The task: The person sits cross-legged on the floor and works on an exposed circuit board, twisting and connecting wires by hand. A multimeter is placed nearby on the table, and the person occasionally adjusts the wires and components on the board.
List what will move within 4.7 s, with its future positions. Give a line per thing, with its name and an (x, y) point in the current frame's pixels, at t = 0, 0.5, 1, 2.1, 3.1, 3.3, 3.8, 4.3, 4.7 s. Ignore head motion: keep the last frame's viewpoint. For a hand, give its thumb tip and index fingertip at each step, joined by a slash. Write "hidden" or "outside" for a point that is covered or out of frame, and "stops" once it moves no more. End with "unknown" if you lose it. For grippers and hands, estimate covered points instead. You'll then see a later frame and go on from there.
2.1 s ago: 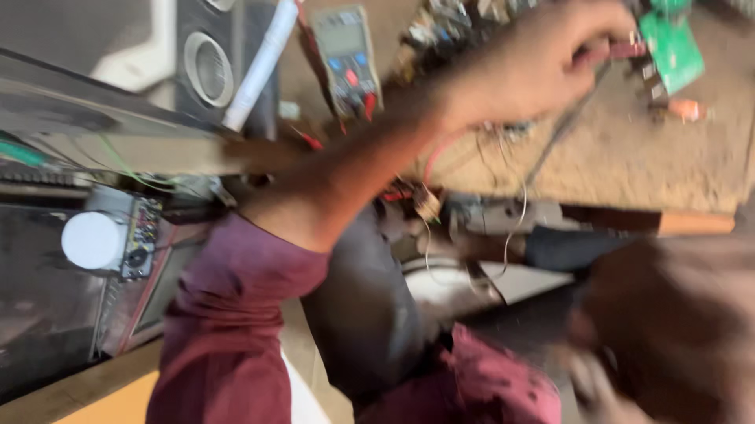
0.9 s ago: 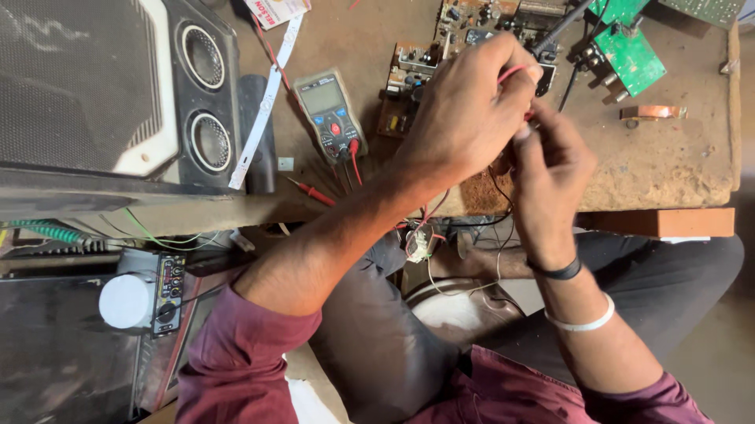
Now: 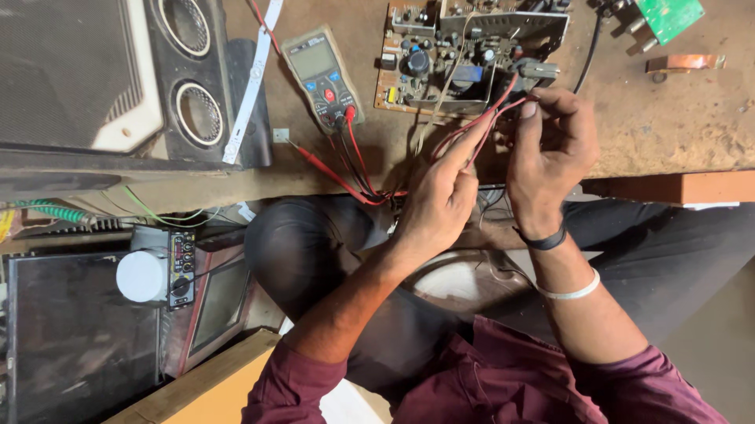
thin red wire: (490, 124) (496, 140) (491, 141) (515, 141) (495, 165) (488, 165) (490, 159) (482, 162) (485, 165)
left hand: (464, 168)/(483, 113) (481, 166)/(505, 124) (482, 148)/(504, 123) (489, 168)/(508, 136) (479, 194)/(514, 147) stops
right hand: (532, 104)/(539, 97) (531, 115)/(537, 117) (537, 130)/(530, 124) (527, 153)/(510, 138) (530, 150)/(516, 151) (524, 152)/(514, 145) (523, 152)/(514, 146) (511, 161)/(499, 150) (514, 150)/(507, 148)

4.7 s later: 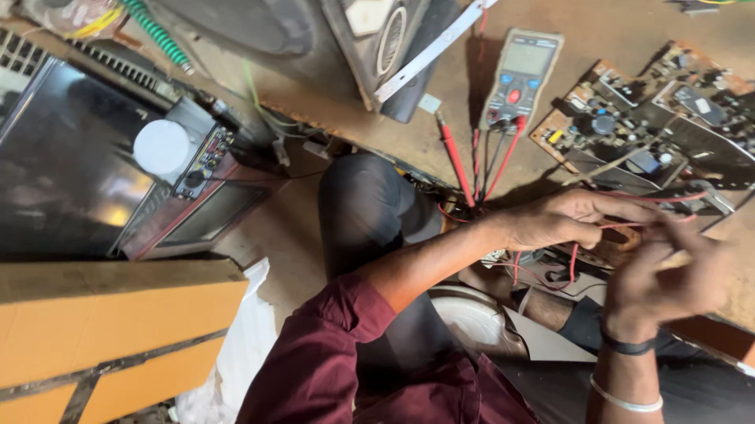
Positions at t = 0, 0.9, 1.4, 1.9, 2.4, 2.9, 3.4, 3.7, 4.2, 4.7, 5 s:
thin red wire: (616, 225) (624, 216) (672, 221) (667, 225) (672, 226) (673, 225) (662, 224) (653, 221) (652, 221) (652, 219) (666, 222)
left hand: (591, 245)/(647, 221) (602, 237)/(662, 214) (620, 243)/(668, 213) (613, 249)/(667, 216) (619, 250)/(666, 216) (621, 249)/(665, 215) (622, 245)/(669, 212) (623, 248)/(667, 212) (619, 251)/(665, 214) (621, 249)/(667, 212) (625, 250)/(668, 212)
right hand: (661, 226)/(661, 221) (665, 233)/(674, 217) (671, 232)/(674, 220) (662, 243)/(667, 224) (656, 251)/(666, 228) (671, 245)/(678, 226) (666, 242)/(675, 224) (673, 242)/(685, 224) (677, 237)/(684, 224) (659, 240)/(674, 222) (671, 245)/(675, 240)

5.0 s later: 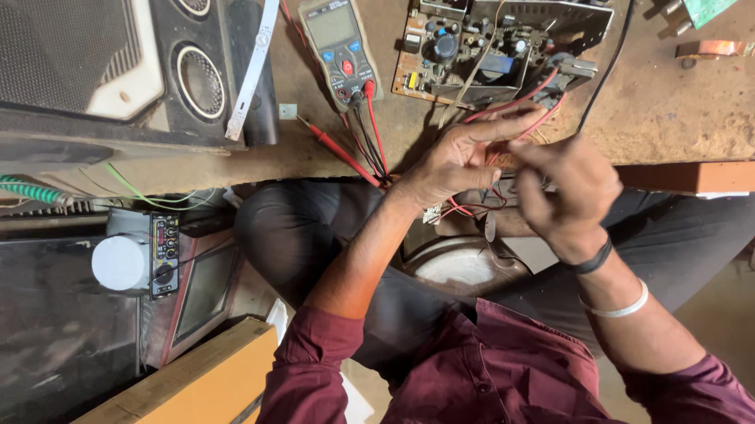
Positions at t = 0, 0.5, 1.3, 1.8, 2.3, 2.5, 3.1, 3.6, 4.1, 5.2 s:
right hand: (543, 149)/(539, 146) (577, 101)/(591, 98) (576, 98)/(591, 83) (568, 97)/(580, 89) (577, 101)/(592, 92) (576, 102)/(587, 95) (557, 141)/(551, 129) (561, 135)/(569, 119) (549, 145)/(549, 135) (521, 179)/(514, 160)

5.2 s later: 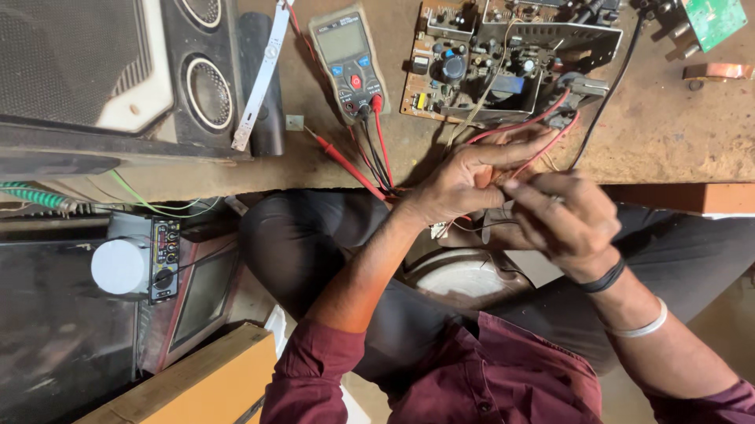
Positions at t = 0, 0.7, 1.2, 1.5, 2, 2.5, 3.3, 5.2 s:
thin red wire: (533, 158) (540, 167) (541, 168) (538, 165) (536, 166) (537, 155) (543, 149) (677, 148)
large brown circuit board: (510, 67) (496, 89) (493, 89) (493, 89) (493, 89) (493, 89) (493, 89) hidden
left hand: (511, 199)/(540, 138) (524, 216)/(549, 143) (528, 214)/(545, 144) (524, 210)/(545, 147) (526, 211)/(545, 145) (533, 183)/(545, 151) (530, 172)/(541, 156) unknown
right hand: (527, 192)/(520, 174) (545, 196)/(534, 178) (551, 191)/(542, 180) (546, 194)/(533, 180) (545, 194)/(533, 184) (598, 152)/(605, 151) (592, 139)/(582, 127) (694, 156)/(702, 156)

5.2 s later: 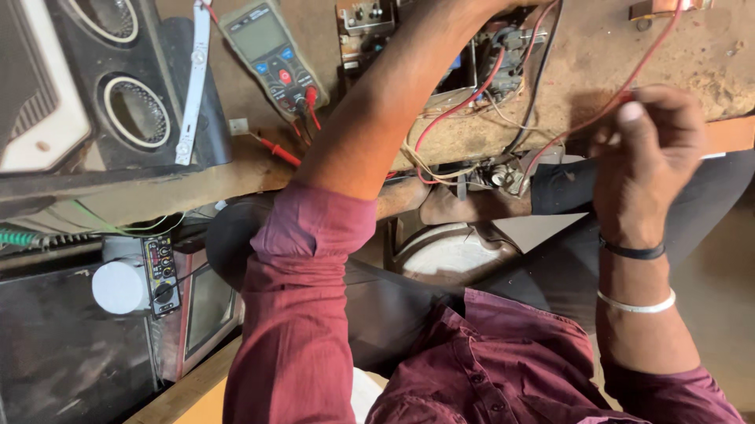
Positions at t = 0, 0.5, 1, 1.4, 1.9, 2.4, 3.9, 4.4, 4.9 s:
thin red wire: (613, 102) (572, 26) (543, 49) (571, 21) hidden hidden (503, 200) (502, 208) (507, 123)
large brown circuit board: hidden hidden (414, 42) (422, 45) (422, 45) hidden (432, 76) stops
small board with white socket: hidden hidden (524, 176) (542, 167) hidden hidden (407, 197) stops
right hand: (631, 108)/(639, 107) (611, 52)/(631, 48) (593, 31)/(587, 23) (603, 54)/(590, 52) (586, 46)/(586, 38) (585, 56)/(576, 47) (533, 116)/(533, 112) (512, 163)/(509, 155) (545, 124)/(545, 115)

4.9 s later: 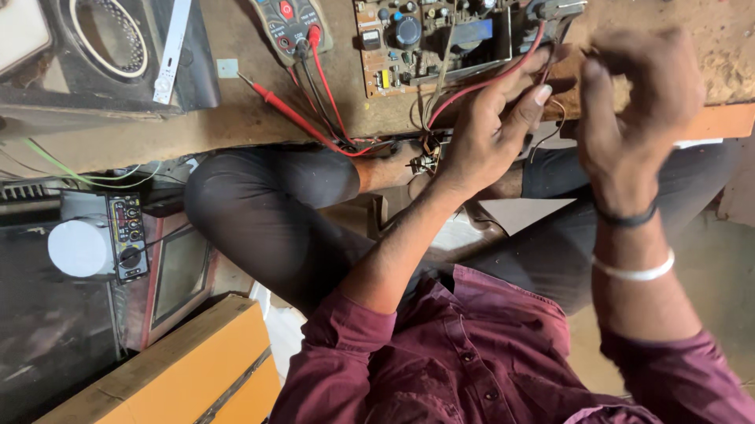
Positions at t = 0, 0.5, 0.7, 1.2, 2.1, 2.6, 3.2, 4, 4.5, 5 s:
thin red wire: (546, 77) (549, 82) (553, 73) (549, 60) (550, 52) (542, 67) (546, 73) (528, 89) (512, 95) (514, 95)
left hand: (545, 93)/(547, 49) (545, 95)/(545, 58) (549, 91)/(547, 54) (541, 93)/(552, 39) (538, 95)/(550, 38) (526, 103)/(544, 46) (544, 107)/(535, 75) (536, 89)/(544, 46) (519, 82)/(543, 47) (518, 85)/(540, 57)
right hand: (595, 74)/(597, 63) (578, 71)/(568, 64) (583, 71)/(573, 61) (562, 81)/(557, 76) (560, 73)/(558, 68) (556, 78)/(552, 70) (581, 34)/(588, 28) (567, 51)/(574, 48) (573, 54)/(576, 56) (566, 64)/(561, 51)

